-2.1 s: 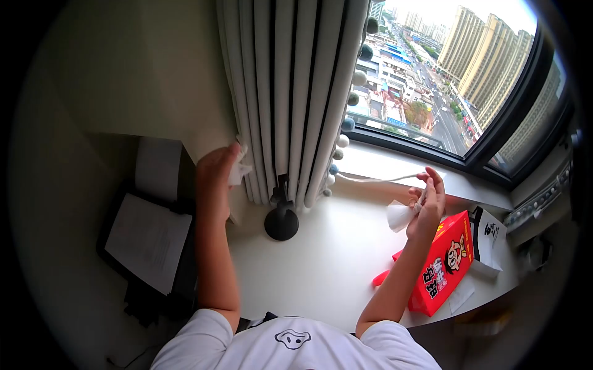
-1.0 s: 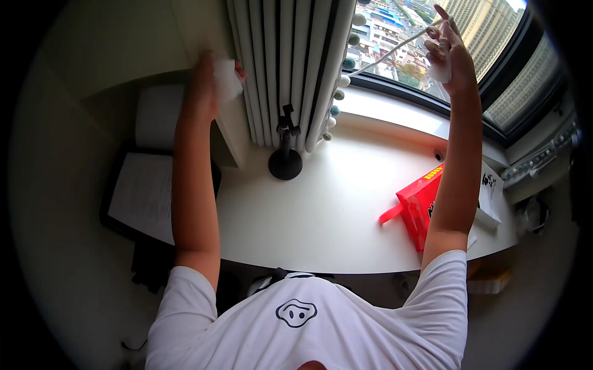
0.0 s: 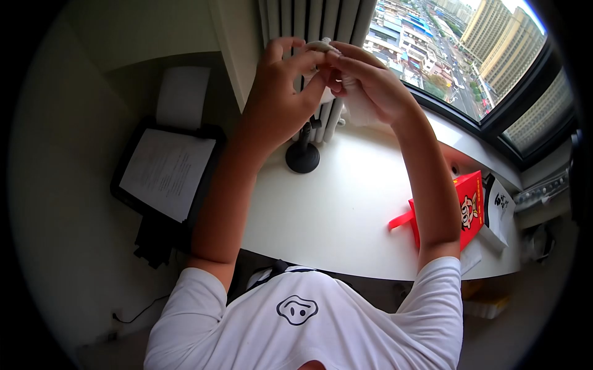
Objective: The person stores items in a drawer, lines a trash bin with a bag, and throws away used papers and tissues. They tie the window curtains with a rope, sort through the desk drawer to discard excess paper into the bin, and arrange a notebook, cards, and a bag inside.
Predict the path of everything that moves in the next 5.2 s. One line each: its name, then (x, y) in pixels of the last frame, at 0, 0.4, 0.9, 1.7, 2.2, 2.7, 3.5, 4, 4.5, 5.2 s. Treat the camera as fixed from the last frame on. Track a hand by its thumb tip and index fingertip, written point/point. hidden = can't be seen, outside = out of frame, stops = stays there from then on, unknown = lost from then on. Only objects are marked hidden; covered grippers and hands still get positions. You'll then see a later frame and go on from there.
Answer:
white tasseled curtain rope: (322, 46) (312, 49) (318, 57) (308, 67) (312, 62) (317, 64) (320, 73) (318, 73) (316, 66) (316, 66)
gray pom-pom curtain: (315, 23) (315, 23) (315, 23) (315, 23) (315, 23) (329, 25) (317, 49) stops
black phone stand: (303, 148) (303, 148) (303, 148) (303, 148) (303, 148) (303, 148) (303, 148) (303, 148) (305, 138) (277, 181)
left hand: (327, 73)/(321, 57) (302, 55)/(297, 42) (308, 60)/(307, 56) (304, 81)/(300, 73) (298, 79)/(298, 69) (164, 95)/(161, 102) (230, 185)/(228, 184) (287, 154)/(286, 141) (315, 130)/(314, 127) (292, 155)/(279, 172)
right hand: (332, 55)/(314, 58) (320, 55)/(312, 64) (323, 58)/(323, 50) (318, 82)/(294, 57) (345, 38)/(339, 29) (420, 73)/(421, 65) (362, 158)/(365, 164) (336, 134)/(333, 130) (323, 128)/(319, 110) (297, 211)/(297, 180)

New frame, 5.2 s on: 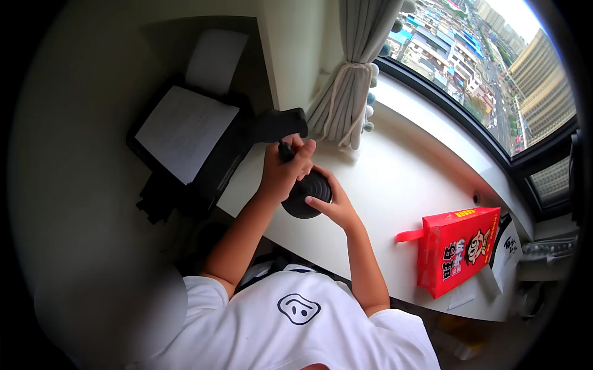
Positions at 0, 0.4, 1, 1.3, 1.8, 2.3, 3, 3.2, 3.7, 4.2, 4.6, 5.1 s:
black phone stand: (295, 166) (268, 207) (317, 171) (393, 169) (436, 93) (388, 60) (413, 87) stops
red cartoon tote bag: (458, 250) (458, 250) (458, 250) (458, 250) (458, 250) (458, 250) (462, 251) (462, 250) (445, 259) (431, 268) (444, 266) (466, 269)
left hand: (314, 143)/(298, 159) (294, 193)/(286, 197) (331, 180)/(322, 175) (390, 166)/(382, 162) (423, 83)/(413, 80) (380, 49)/(371, 45) (459, 240)/(439, 228) (455, 239)/(439, 230) (430, 264)/(429, 252) (430, 248)/(424, 248) (438, 271)/(437, 259) (460, 274)/(460, 265)
right hand: (308, 202)/(315, 170) (279, 214)/(280, 204) (320, 185)/(324, 184) (375, 212)/(385, 202) (415, 252)/(418, 244) (432, 243)/(436, 235) (453, 298)/(449, 293) (457, 287)/(450, 281) (453, 292)/(448, 285) (441, 306)/(444, 289) (461, 290)/(466, 276) (493, 282)/(497, 266)

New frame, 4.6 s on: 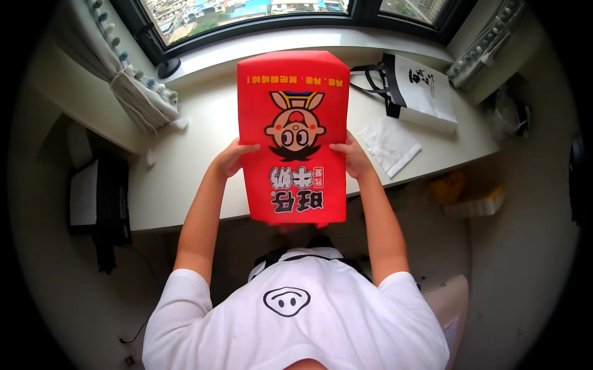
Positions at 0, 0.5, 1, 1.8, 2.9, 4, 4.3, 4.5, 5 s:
red cartoon tote bag: (294, 139) (316, 122) (314, 133) (310, 174) (305, 176) (302, 180) (300, 181) (294, 189) (230, 280)
left hand: (260, 145)/(265, 137) (282, 128)/(283, 122) (281, 115)/(282, 112) (269, 150)/(274, 150) (299, 177)/(287, 158) (291, 209)/(255, 203) (292, 209)/(291, 205) (282, 216)/(275, 213) (225, 302)/(223, 299)
right hand: (332, 144)/(328, 128) (362, 104)/(356, 89) (356, 123)/(347, 116) (307, 164)/(301, 135) (300, 183)/(296, 157) (316, 162)/(307, 142) (306, 162)/(301, 159) (298, 169)/(295, 169) (293, 180)/(287, 179)

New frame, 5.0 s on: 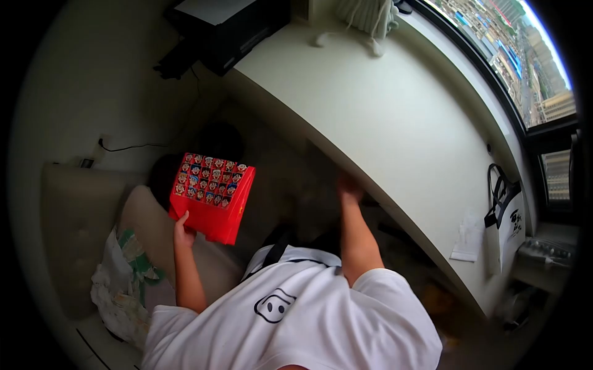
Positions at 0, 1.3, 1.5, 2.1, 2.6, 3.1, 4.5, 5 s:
red cartoon tote bag: (212, 197) (242, 151) (265, 145) (288, 136) (283, 136) stops
white desk drawer: (324, 157) (301, 190) (281, 185) stops
clear plastic wrapper: hidden (310, 210) (310, 210) (310, 210) (299, 208) (281, 213) (192, 136) hidden
left hand: (186, 211)/(187, 204) (215, 150)/(214, 142) (240, 143)/(239, 136) (275, 120)/(275, 116) (262, 138)/(248, 125) (286, 193)/(297, 181) (186, 154)/(186, 148) (190, 119)/(190, 117)
right hand: (358, 175)/(355, 168) (298, 243)/(298, 230) (298, 242)/(296, 231) (288, 248)/(288, 238) (294, 209)/(304, 188) (283, 201)/(288, 186) (207, 185)/(200, 163) (279, 158)/(293, 162)

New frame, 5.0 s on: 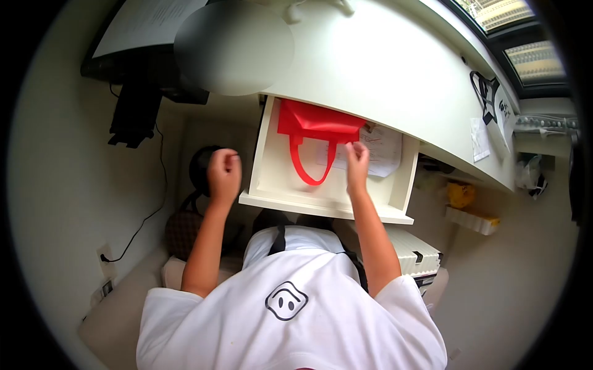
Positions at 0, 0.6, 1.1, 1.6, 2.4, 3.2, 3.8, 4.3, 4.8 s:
red cartoon tote bag: (319, 124) (314, 130) (315, 161) (371, 24) stops
card in clear plastic holder: hidden hidden hidden (345, 127) (357, 138) (419, 113) stops
stack of written white papers: (372, 152) (372, 152) (372, 152) (372, 152) (372, 152) (372, 152) (350, 141) (369, 166) (332, 151)
left hand: (235, 157)/(234, 155) (294, 119)/(291, 124) (273, 165)/(264, 151) (307, 108)/(294, 104) (340, 118)/(341, 123) (318, 182)/(315, 176) (305, 190)/(302, 185) (349, 171)/(344, 171) (282, 189)/(301, 193)
right hand: (347, 146)/(352, 142) (343, 125)/(335, 126) (375, 122)/(368, 127) (355, 116)/(358, 117) (371, 158)/(366, 148) (414, 126)/(410, 132) (373, 152)/(377, 153) (370, 198)/(375, 190) (378, 199)/(371, 180)

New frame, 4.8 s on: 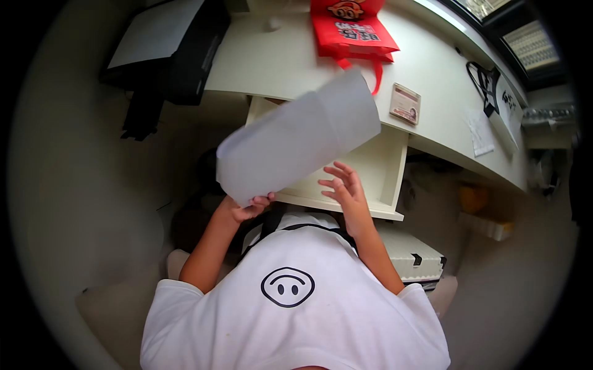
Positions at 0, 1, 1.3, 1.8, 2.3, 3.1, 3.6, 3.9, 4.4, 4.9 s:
stack of written white papers: (296, 137) (177, 212) (188, 226) (182, 201) (194, 209) (215, 159) (212, 167) stops
left hand: (255, 173)/(273, 178) (182, 246)/(178, 237) (201, 251)/(201, 246) (205, 228)/(212, 225) (207, 235)/(205, 232) (223, 164)/(221, 164) (202, 173)/(199, 176) (232, 171)/(227, 167) (235, 172)/(230, 170) (245, 202)/(242, 195)
right hand: (336, 180)/(335, 163) (271, 206)/(269, 187) (271, 201)/(260, 186) (194, 202)/(199, 204) (214, 219)/(214, 213) (260, 200)/(249, 181) (265, 203)/(248, 182) (263, 199)/(246, 182) (260, 210)/(254, 185) (265, 170)/(265, 170)

